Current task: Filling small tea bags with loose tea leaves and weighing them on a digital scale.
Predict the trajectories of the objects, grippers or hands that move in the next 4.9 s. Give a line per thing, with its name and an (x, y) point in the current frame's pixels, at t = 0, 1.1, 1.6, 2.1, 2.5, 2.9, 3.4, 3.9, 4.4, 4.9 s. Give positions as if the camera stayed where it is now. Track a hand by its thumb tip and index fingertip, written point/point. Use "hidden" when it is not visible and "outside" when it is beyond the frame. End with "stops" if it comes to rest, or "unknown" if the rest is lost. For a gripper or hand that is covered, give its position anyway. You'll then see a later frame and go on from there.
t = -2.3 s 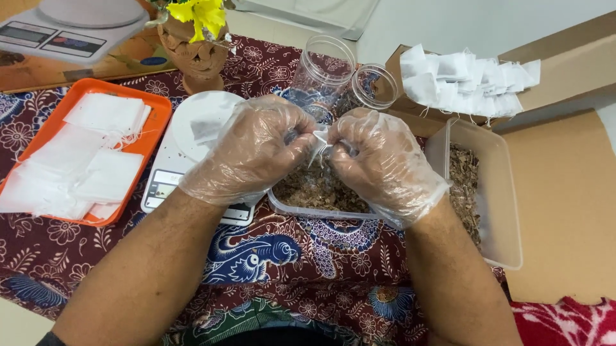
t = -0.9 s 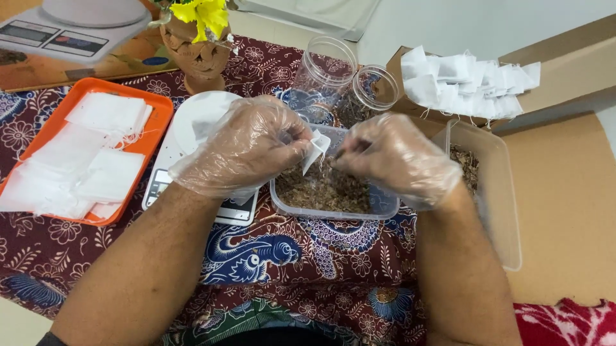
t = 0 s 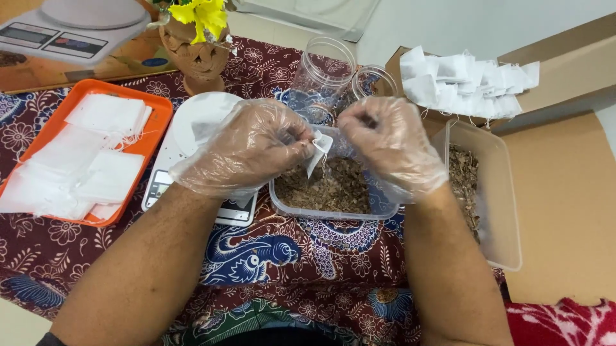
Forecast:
white drawstring tea bag: (319, 151) (316, 153) (314, 158) (314, 155) (316, 146) (320, 145) (323, 143) (312, 142) (267, 101) (222, 142)
left hand: (310, 117)/(308, 153) (311, 133)/(310, 146) (312, 131)/(306, 154) (311, 142)/(305, 161) (316, 134)/(315, 152) (318, 129)/(320, 140) (313, 129)/(314, 135) (312, 129)/(313, 139) (266, 91)/(256, 102) (220, 140)/(222, 137)
right hand: (339, 124)/(334, 127) (328, 150)/(326, 151) (314, 139)/(318, 141) (322, 140)/(323, 138) (318, 143)/(313, 146) (331, 140)/(319, 143) (325, 134)/(323, 128) (321, 134)/(317, 138) (326, 161)/(322, 151) (321, 161)/(319, 152)

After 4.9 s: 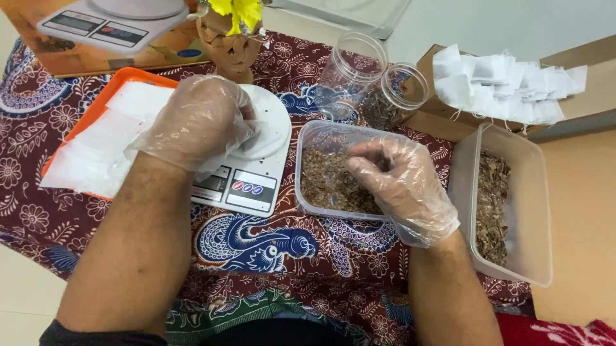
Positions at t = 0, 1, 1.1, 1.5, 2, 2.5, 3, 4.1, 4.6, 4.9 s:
white drawstring tea bag: (252, 132) (245, 134) (245, 135) (246, 135) (248, 119) (248, 119) (258, 128) (346, 110) (343, 102) (341, 101)
filled white tea bag: (247, 145) (247, 145) (247, 145) (247, 145) (247, 145) (247, 145) (261, 138) (337, 123) (335, 111) (334, 110)
left hand: (249, 131)/(252, 127) (256, 129)/(253, 130) (246, 128)/(253, 128) (251, 127)/(254, 128) (266, 122)/(250, 103) (272, 163)/(251, 100) (247, 144)/(247, 119) (337, 106)/(345, 109) (347, 109)/(361, 91) (347, 113)/(355, 84)
right hand: (348, 157)/(346, 148) (348, 166)/(348, 156) (348, 165)/(346, 156) (348, 165)/(346, 156) (348, 166)/(347, 156) (347, 166)/(345, 156) (346, 167)/(345, 159) (326, 131)/(325, 128) (341, 118)/(328, 105) (332, 116)/(328, 104)

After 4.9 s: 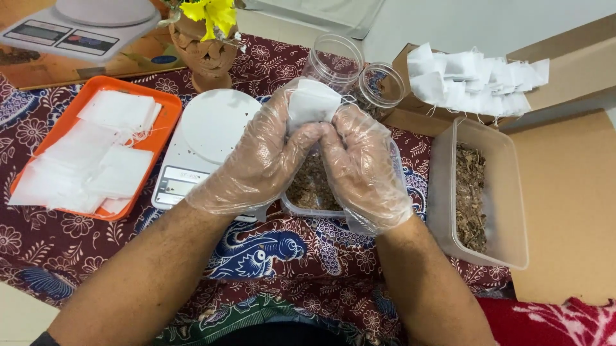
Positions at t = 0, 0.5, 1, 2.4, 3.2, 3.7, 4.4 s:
white drawstring tea bag: (313, 105) (317, 113) (316, 122) (546, 77) (524, 94) (521, 95) (509, 100)
filled white tea bag: (308, 113) (311, 121) (311, 128) (540, 86) (521, 97) (518, 98) (509, 102)
left hand: (323, 115)/(329, 86) (322, 135)/(332, 102) (307, 148)/(313, 74) (313, 125)/(289, 59) (309, 121)/(283, 58) stops
right hand: (308, 118)/(305, 107) (326, 118)/(334, 71) (307, 132)/(300, 129) (540, 60)/(565, 66) (520, 50)/(530, 54) (523, 43)/(529, 49) (512, 40)/(513, 45)

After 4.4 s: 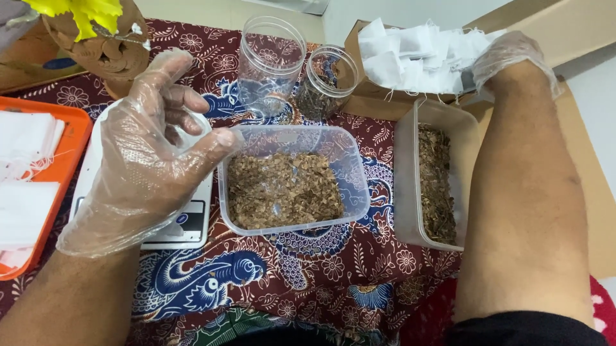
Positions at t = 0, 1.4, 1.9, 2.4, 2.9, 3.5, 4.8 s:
white drawstring tea bag: (467, 79) (481, 84) stops
white drawstring tea bag: hidden hidden hidden hidden hidden (40, 205) (240, 202)
empty flat white tea bag: hidden hidden hidden hidden hidden (8, 144) (114, 140)
left hand: (229, 132)/(186, 57) (37, 91)/(54, 96) (34, 234)/(36, 177) (24, 226)/(43, 192) (34, 206)/(42, 194) outside (68, 116)/(56, 116)
right hand: (465, 11)/(467, 16) (294, 201)/(303, 173) (310, 215)/(303, 208) (311, 225)/(314, 207) (331, 204)/(304, 220) (334, 202)/(305, 217) (253, 198)/(245, 204)

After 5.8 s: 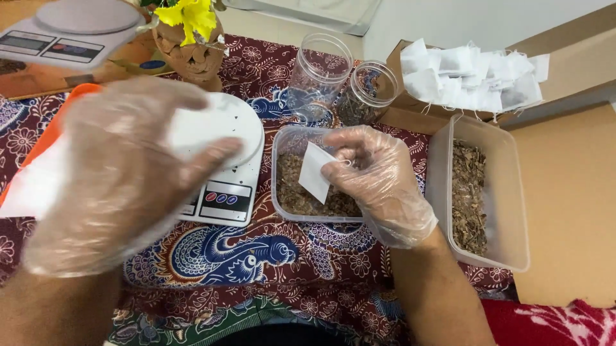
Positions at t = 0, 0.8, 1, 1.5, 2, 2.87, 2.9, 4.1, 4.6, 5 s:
white drawstring tea bag: (317, 172) (311, 146) (306, 160) (313, 152) (309, 145) (307, 154) (307, 155) (306, 146) (316, 162) (309, 163)
left hand: (246, 141)/(209, 103) (314, 139)/(321, 126) (309, 139)/(317, 150) (298, 131)/(308, 145) (313, 143)/(309, 162) (311, 144)/(306, 166) (312, 144)/(305, 166) (305, 159)/(311, 169) (304, 156)/(296, 179) (301, 152)/(296, 175)
right hand: (320, 168)/(325, 145) (324, 159)/(333, 148) (320, 160)/(336, 138) (320, 161)/(328, 143) (316, 160)/(318, 153) (312, 169)/(316, 162) (313, 169)/(315, 163) (314, 170)/(310, 167) (325, 163)/(328, 160) (319, 181)/(300, 167)

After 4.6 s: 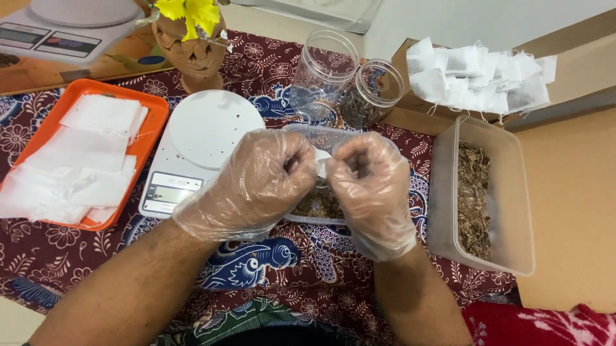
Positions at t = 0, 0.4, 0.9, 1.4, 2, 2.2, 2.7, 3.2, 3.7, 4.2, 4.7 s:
white drawstring tea bag: (321, 162) (315, 164) (313, 161) (324, 159) (316, 146) (310, 150) (311, 167) (310, 158) (313, 165) stops
left hand: (310, 156)/(301, 180) (306, 152)/(302, 176) (330, 195)/(332, 126) (325, 155)/(341, 145) (305, 155)/(310, 162) (295, 149)/(301, 160) (306, 154)/(329, 140) (308, 149)/(309, 143) (302, 151)/(307, 156) (303, 152)/(312, 152) (306, 148)/(307, 138)
right hand: (331, 164)/(334, 161) (325, 182)/(306, 168) (323, 172)/(317, 171) (330, 175)/(328, 159) (313, 169)/(312, 164) (305, 171)/(306, 163) (310, 157)/(293, 153) (332, 166)/(326, 148) (326, 203)/(330, 203) (309, 201)/(318, 190) (342, 160)/(343, 149)

